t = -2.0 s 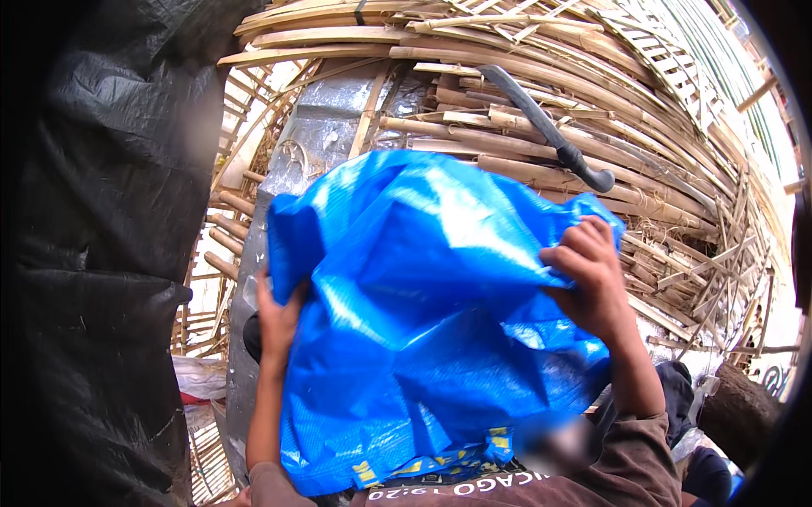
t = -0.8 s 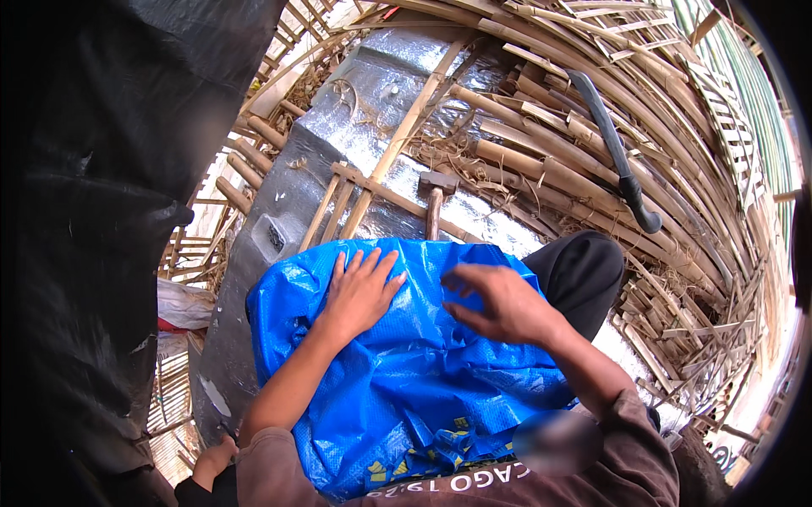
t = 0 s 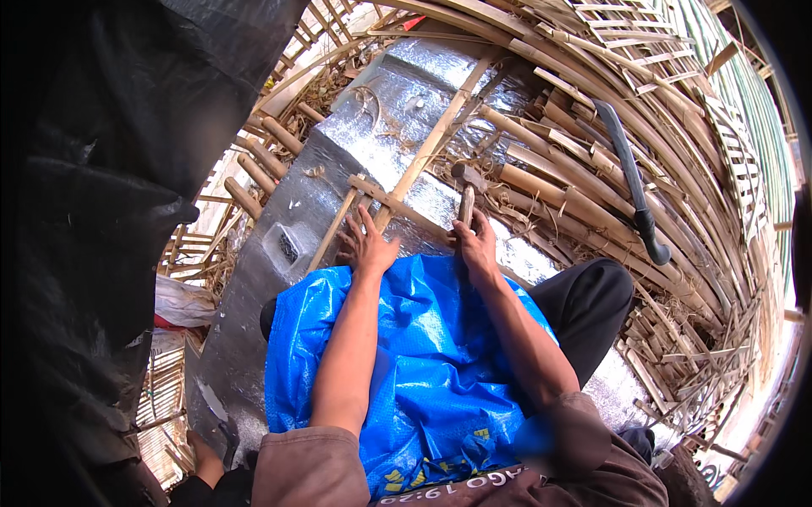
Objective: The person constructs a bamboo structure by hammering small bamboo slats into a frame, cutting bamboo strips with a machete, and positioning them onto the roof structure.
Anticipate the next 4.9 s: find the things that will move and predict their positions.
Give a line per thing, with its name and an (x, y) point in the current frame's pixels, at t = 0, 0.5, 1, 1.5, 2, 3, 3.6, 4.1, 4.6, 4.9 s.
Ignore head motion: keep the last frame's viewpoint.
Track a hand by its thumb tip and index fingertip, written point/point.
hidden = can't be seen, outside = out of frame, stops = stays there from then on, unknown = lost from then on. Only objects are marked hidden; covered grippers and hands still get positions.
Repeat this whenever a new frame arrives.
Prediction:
hammer with wooden handle: (467, 205) (515, 170) (539, 146) (438, 200) (440, 201) (415, 213) (416, 202) (409, 205) (413, 195) (414, 200)
left hand: (395, 238)/(361, 205) (388, 222)/(381, 204) (395, 213)/(383, 206) (395, 209)/(382, 207) (395, 210)/(384, 210) (388, 212)/(384, 211) (373, 218)/(360, 205) stops
right hand: (455, 222)/(459, 213) (500, 181)/(508, 161) (518, 152)/(529, 137) (442, 223)/(454, 209) (438, 225)/(453, 209) (424, 233)/(433, 220) (421, 219)/(436, 212) (419, 225)/(433, 220) (418, 216)/(435, 215) (419, 216)/(438, 215)

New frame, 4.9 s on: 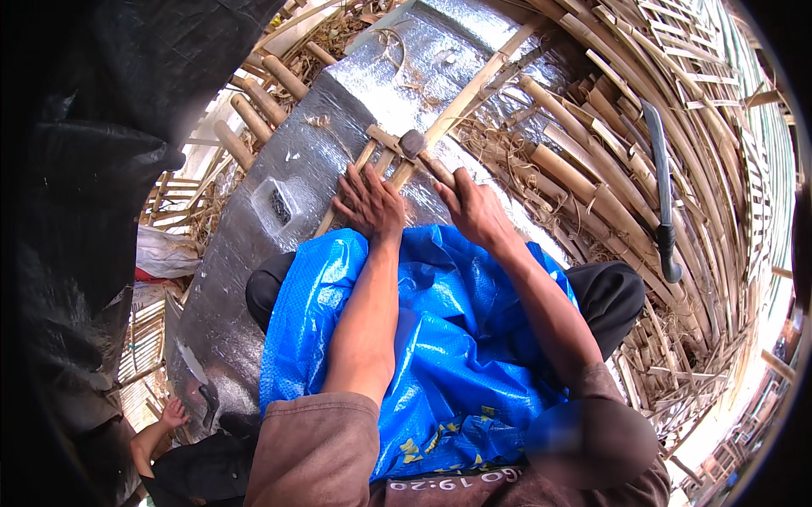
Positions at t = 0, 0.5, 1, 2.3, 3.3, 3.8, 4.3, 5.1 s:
hammer with wooden handle: (436, 170) (432, 177) (423, 160) (468, 164) (498, 193) (487, 184) (495, 172) (469, 102)
bamboo frame of crossbar and three slats: (403, 152) (410, 165) (403, 155) (416, 156) stops
left hand: (380, 181)/(367, 166) (379, 187)/(366, 172) (382, 181)/(368, 165) (390, 175)/(366, 165) (388, 181)/(382, 175) (387, 210)/(354, 193) (459, 217)/(436, 195) (467, 178)/(470, 181)
right hand: (439, 188)/(459, 190) (438, 187)/(459, 189) (427, 185)/(452, 185) (462, 165)/(472, 186) (496, 213)/(506, 212) (488, 204)/(498, 200) (494, 202)/(498, 191) (462, 129)/(481, 131)

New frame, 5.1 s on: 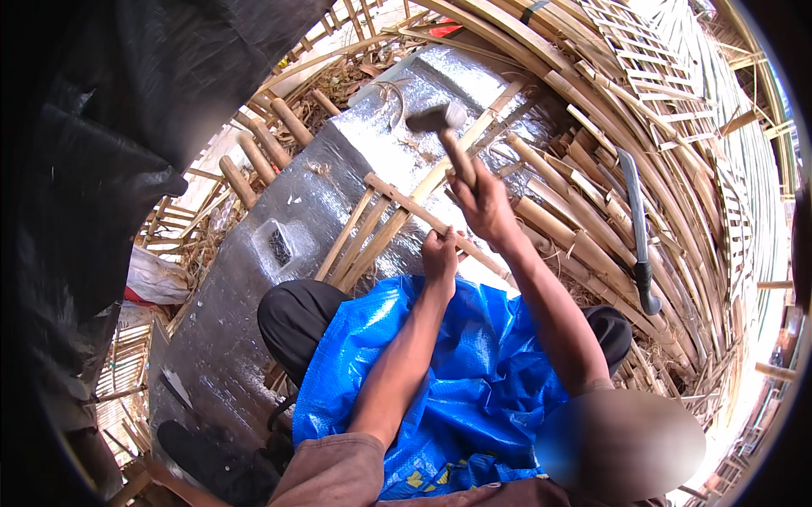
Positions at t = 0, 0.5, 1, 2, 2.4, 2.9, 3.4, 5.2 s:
hammer with wooden handle: (457, 156) (454, 163) (444, 166) (456, 196) (502, 167) (613, 218) (663, 273) (560, 363)
bamboo frame of crossbar and three slats: (410, 205) (407, 205) (402, 205) (415, 202) (412, 193) (396, 144) (431, 57) (538, 103)
left hand: (453, 227)/(456, 229) (457, 232)/(457, 230) (455, 233)/(453, 228) (472, 239)/(468, 229) (474, 225)/(466, 219) (444, 153)/(436, 147) (499, 85)/(508, 77) (538, 241)/(566, 295)
right hand: (449, 182)/(467, 183) (452, 187)/(466, 190) (442, 192)/(460, 195) (463, 212)/(480, 213) (499, 186)/(514, 199) (606, 236)/(609, 239) (648, 285)/(641, 291) (497, 416)/(538, 380)

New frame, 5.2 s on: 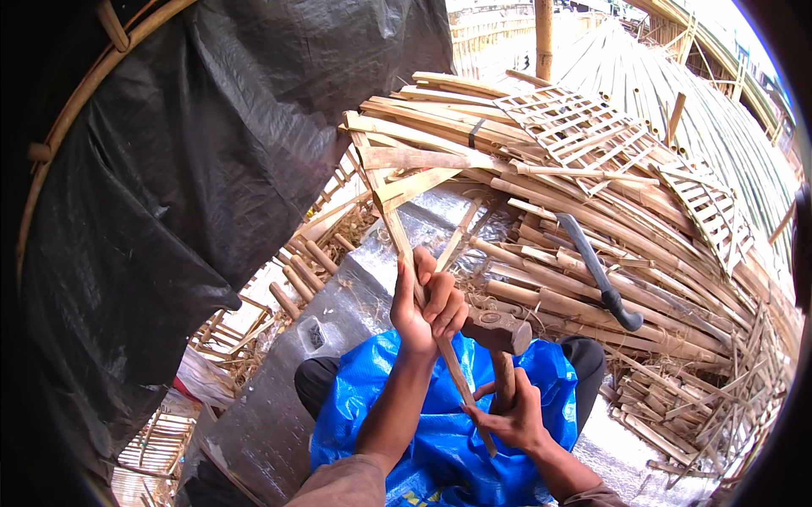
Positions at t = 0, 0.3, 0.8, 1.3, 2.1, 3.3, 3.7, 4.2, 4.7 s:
hammer with wooden handle: (502, 365) (516, 365) (601, 355) (612, 381) (571, 436) (604, 402) (600, 408) (574, 398) (652, 340)
bamboo frame of crossbar and three slats: (391, 215) (418, 206) (492, 208) (531, 204) (487, 214) (524, 218) (521, 229) (520, 232) (619, 222)
left hand: (392, 258)/(419, 280) (440, 242)/(459, 253) (378, 268)/(362, 241) (426, 267)/(410, 243) (426, 262)/(390, 233) (431, 269)/(411, 246) (431, 280)/(412, 255) (432, 281)/(405, 245) (375, 319)/(374, 292)
right hand: (461, 410)/(492, 384) (488, 401)/(503, 380) (553, 398)/(577, 373) (570, 396)/(580, 385) (548, 433)/(563, 409) (556, 420)/(564, 407) (559, 424)/(572, 410) (554, 416)/(569, 394) (619, 363)/(631, 348)

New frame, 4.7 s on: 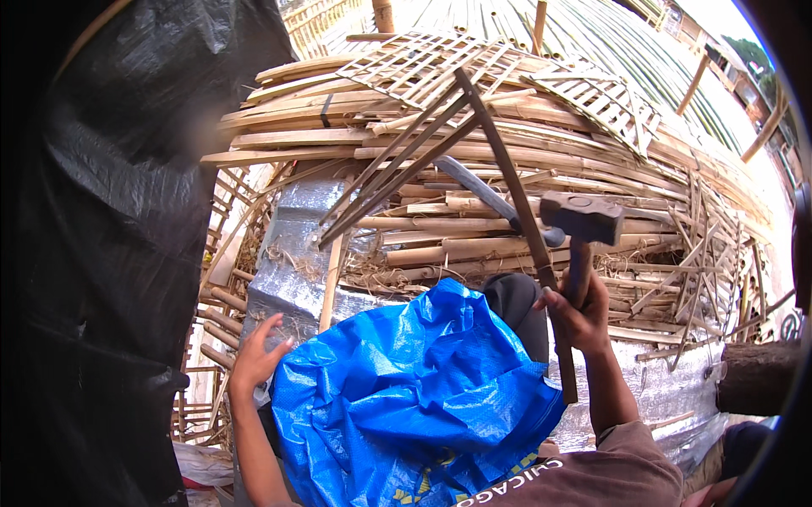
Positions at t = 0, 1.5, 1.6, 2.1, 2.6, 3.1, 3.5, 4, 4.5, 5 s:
blue plastic tarp bag: (412, 393) (428, 413) (429, 412) (425, 423) (425, 421) (423, 424) (422, 423) (419, 419) (426, 401) (426, 401)
hammer with wooden handle: (580, 257) (370, 197) (363, 199) (376, 272) (353, 250) (350, 287) (332, 276) (338, 294) (357, 298) (357, 298)
bamboo frame of crossbar and three slats: (495, 146) (345, 190) (343, 191) (359, 225) (330, 212) (350, 218) stops
left hand: (291, 343)/(280, 316) (328, 430)/(317, 407) (330, 428)/(320, 406) (340, 424)/(328, 400) (340, 423)/(326, 401) (342, 422)/(326, 401) (343, 418)/(319, 393) (333, 416)/(303, 389) (254, 389)/(242, 372) (242, 389)/(239, 376)
right hand: (551, 295)/(559, 273) (362, 229)/(365, 222) (357, 233)/(360, 225) (373, 294)/(381, 288) (338, 270)/(343, 262) (345, 307)/(355, 300) (339, 295)/(348, 286) (348, 303)/(350, 288) (518, 278)/(521, 262) (588, 310)/(602, 294)

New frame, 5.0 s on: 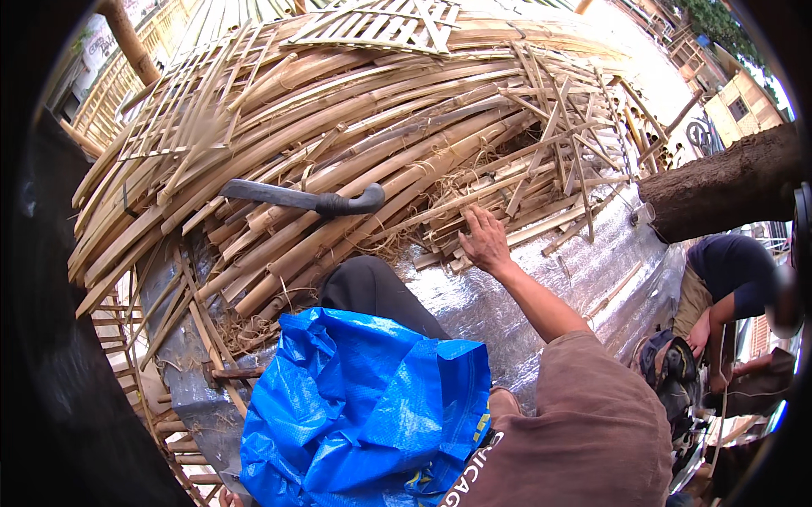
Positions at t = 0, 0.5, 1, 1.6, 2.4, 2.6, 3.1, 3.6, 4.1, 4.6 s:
short bamboo slat: (527, 234) (527, 234) (523, 234) (507, 199) (192, 322) (192, 344) (198, 399) (226, 450) (246, 460) (194, 477)
left hand: (234, 500)/(224, 490) (239, 503)/(237, 497) (241, 503)/(239, 499) (234, 487)/(226, 480) (218, 412)/(200, 392) (209, 388)/(181, 364) (203, 408)/(173, 393) (257, 479)/(228, 481) (295, 506)/outside outside/(189, 501)
right hand: (460, 236)/(465, 212) (467, 249)/(476, 223) (475, 267)/(478, 242) (434, 151)/(444, 141) (164, 228)/(163, 204) (181, 308)/(170, 283) (209, 403)/(195, 384) (262, 468)/(235, 474) (285, 494)/(264, 497) (259, 400)/(238, 384)

